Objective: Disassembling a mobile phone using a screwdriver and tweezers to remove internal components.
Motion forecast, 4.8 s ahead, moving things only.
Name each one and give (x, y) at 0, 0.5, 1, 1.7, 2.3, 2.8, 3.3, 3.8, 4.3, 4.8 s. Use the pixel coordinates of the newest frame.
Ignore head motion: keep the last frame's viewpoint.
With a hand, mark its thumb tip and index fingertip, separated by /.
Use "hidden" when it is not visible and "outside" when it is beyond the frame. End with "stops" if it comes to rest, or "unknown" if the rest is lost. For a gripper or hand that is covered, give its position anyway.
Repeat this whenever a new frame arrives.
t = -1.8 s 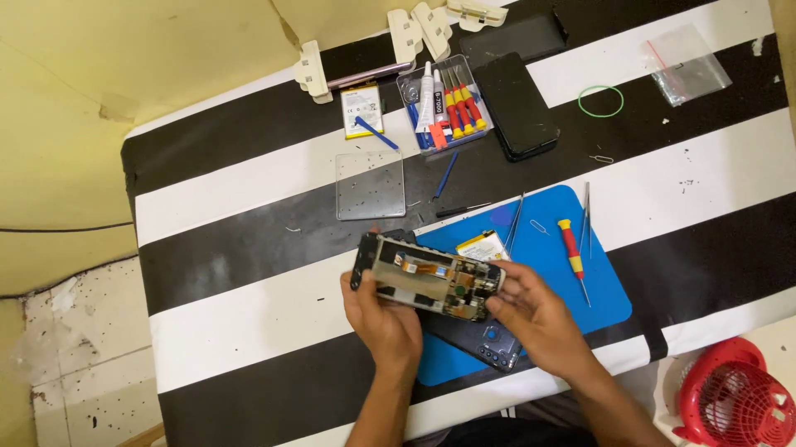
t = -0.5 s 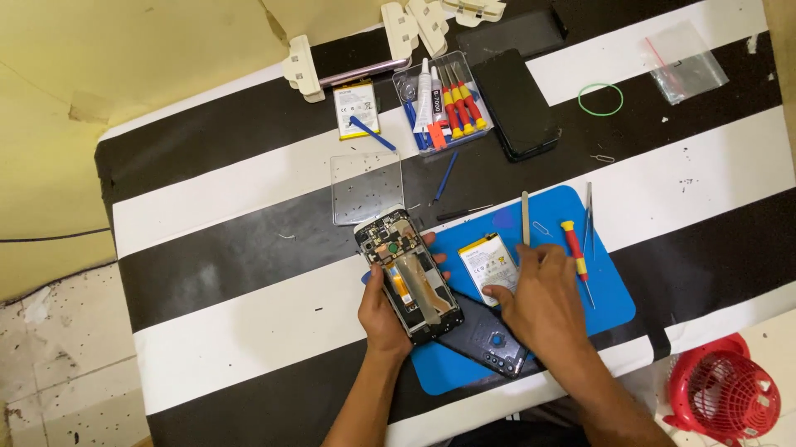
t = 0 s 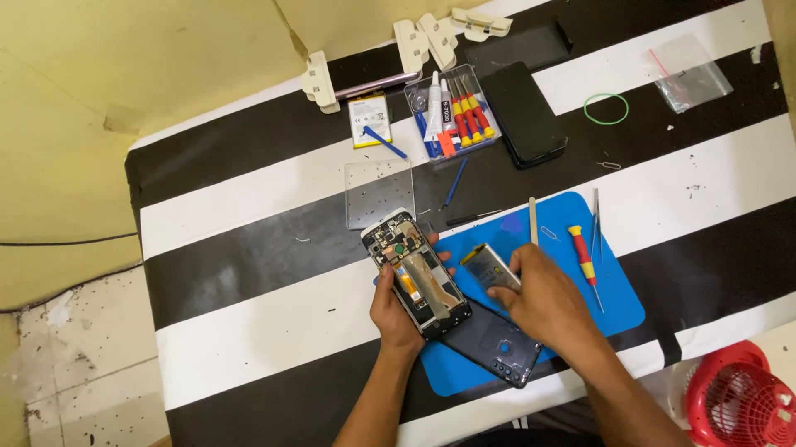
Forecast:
opened phone body: (415, 274) (422, 275) (422, 273) (429, 274) (425, 271) (423, 289) (418, 292) stops
white battery with yellow edges: (491, 269) (519, 267) (473, 263) (517, 268) stops
left hand: (388, 264)/(415, 232) (394, 264)/(421, 235) (420, 278)/(417, 247) (389, 258)/(427, 230) (383, 264)/(413, 230) (362, 259)/(390, 225) (348, 262)/(382, 225) (341, 266)/(381, 234) (338, 268)/(380, 233) (341, 270)/(375, 228)
right hand: (491, 296)/(509, 273) (522, 287)/(524, 244) (477, 272)/(486, 233) (522, 275)/(535, 243) (436, 340)/(464, 278) (443, 354)/(468, 290) (436, 362)/(468, 292) (436, 364)/(468, 292) (434, 360)/(461, 280) (433, 355)/(460, 280)

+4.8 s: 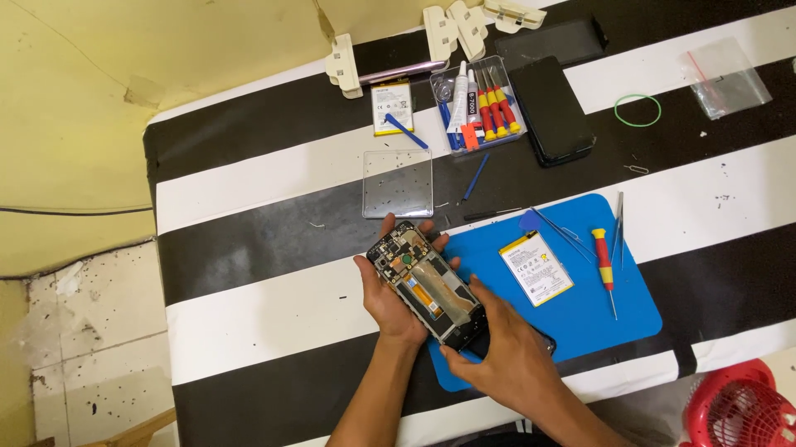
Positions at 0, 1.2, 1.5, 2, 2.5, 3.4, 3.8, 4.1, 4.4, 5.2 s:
opened phone body: (427, 284) (437, 289) (435, 290) (439, 289) (439, 292) (447, 291) (447, 290) (447, 290) (446, 291) (456, 298)
white battery with yellow edges: (536, 268) (483, 287) (485, 288) (456, 302) (453, 306) (457, 310) (457, 311) (457, 310) (455, 310) (465, 316)
left hand: (357, 257)/(393, 217) (387, 252)/(414, 222) (391, 252)/(412, 222) (401, 254)/(419, 224) (418, 260)/(422, 226) (452, 279)/(435, 225) (455, 278)/(437, 224) (452, 279)/(437, 221) (450, 280)/(435, 222) (460, 288)/(451, 224)
right hand: (443, 349)/(474, 276) (496, 287)/(502, 269) (498, 288)/(502, 273) (468, 300)/(476, 288) (459, 305)/(471, 281) (451, 268)/(460, 265) (453, 267)/(456, 265) (451, 266)/(453, 267) (447, 276)/(453, 265) (458, 273)/(460, 275)

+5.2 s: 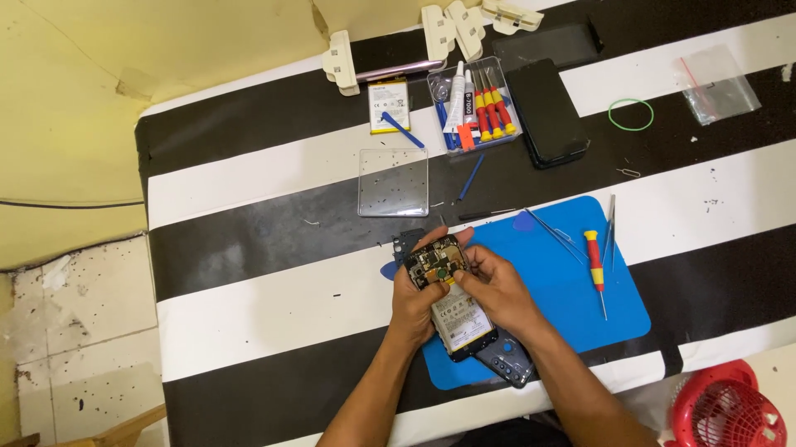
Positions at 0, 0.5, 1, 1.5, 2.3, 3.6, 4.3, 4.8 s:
opened phone body: (450, 298) (451, 295) (451, 298) (451, 298) (448, 297) (428, 280) (360, 264) (386, 266)
white battery with yellow edges: (459, 315) (458, 313) (458, 317) (457, 315) (455, 314) (438, 296) (372, 273) (397, 277)
clear plastic screw tray: (393, 183) (393, 183) (393, 183) (393, 183) (393, 183) (393, 183) (397, 183) (413, 199)
left hand: (454, 288)/(446, 225) (455, 285)/(450, 222) (449, 287)/(447, 233) (449, 287)/(451, 236) (451, 288)/(450, 230) (423, 273)/(414, 217) (345, 258)/(321, 204) (369, 259)/(354, 203)
right hand: (452, 273)/(454, 275) (452, 273)/(452, 274) (457, 271)/(460, 273) (457, 274)/(464, 279) (457, 278)/(460, 274) (502, 260)/(505, 248) (430, 217)/(428, 215) (459, 221)/(456, 232)

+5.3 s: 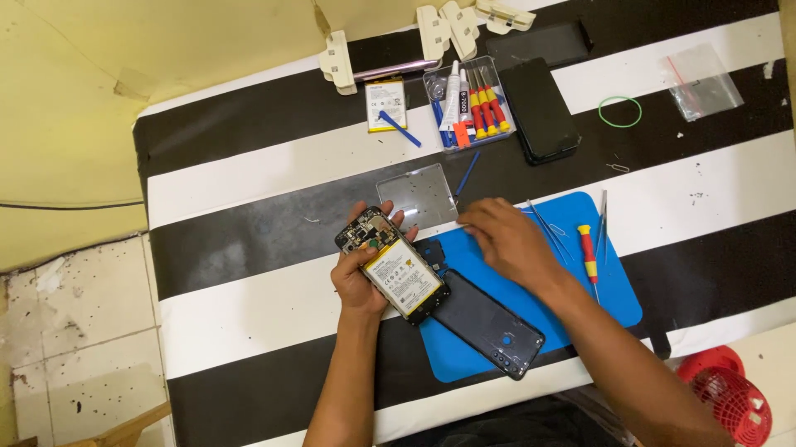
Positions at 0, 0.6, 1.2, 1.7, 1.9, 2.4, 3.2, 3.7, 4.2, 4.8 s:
opened phone body: (393, 266) (398, 267) (402, 265) (402, 265) (403, 264) (403, 265) (404, 266) (411, 271) (423, 276) (366, 264)
white battery with yellow edges: (403, 276) (408, 277) (412, 276) (412, 278) (412, 276) (412, 276) (413, 278) (420, 283) (430, 290) (375, 275)
metal tweezers: (550, 228) (548, 228) (524, 228) (460, 204) (459, 214) (459, 211) (463, 212) (482, 205) (490, 220) (496, 210)
left hand: (377, 255)/(363, 203) (383, 255)/(373, 203) (390, 256)/(381, 204) (392, 256)/(382, 204) (393, 256)/(384, 205) (393, 255)/(384, 205) (394, 257)/(385, 207) (403, 259)/(394, 209) (415, 263)/(416, 210) (345, 255)/(336, 204)
right hand: (468, 228)/(463, 230) (553, 254)/(551, 238) (537, 259)/(536, 234) (453, 215)/(452, 202) (449, 222)/(450, 214) (450, 219)/(450, 218) (453, 218)/(453, 216) (462, 217)/(465, 211) (474, 227)/(476, 223) (481, 217)/(483, 208)

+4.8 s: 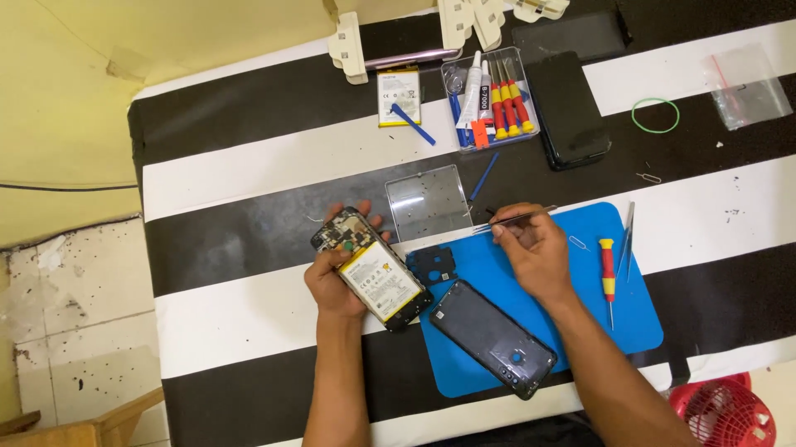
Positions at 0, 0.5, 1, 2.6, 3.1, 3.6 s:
opened phone body: (372, 269) (368, 266) (388, 264) (394, 268) stops
white battery with yellow edges: (381, 281) (377, 276) (397, 276) (403, 281) stops
metal tweezers: (514, 219) (535, 209) (533, 207) hidden hidden hidden
left hand: (350, 259)/(342, 203) (345, 258)/(338, 202) (370, 254)/(363, 199) (381, 258)/(374, 201) (379, 257)/(375, 203) (384, 255)/(381, 200)
right hand: (497, 225)/(500, 216) (513, 215)/(518, 206) (517, 213)/(521, 205) (568, 407)/(563, 396) unknown

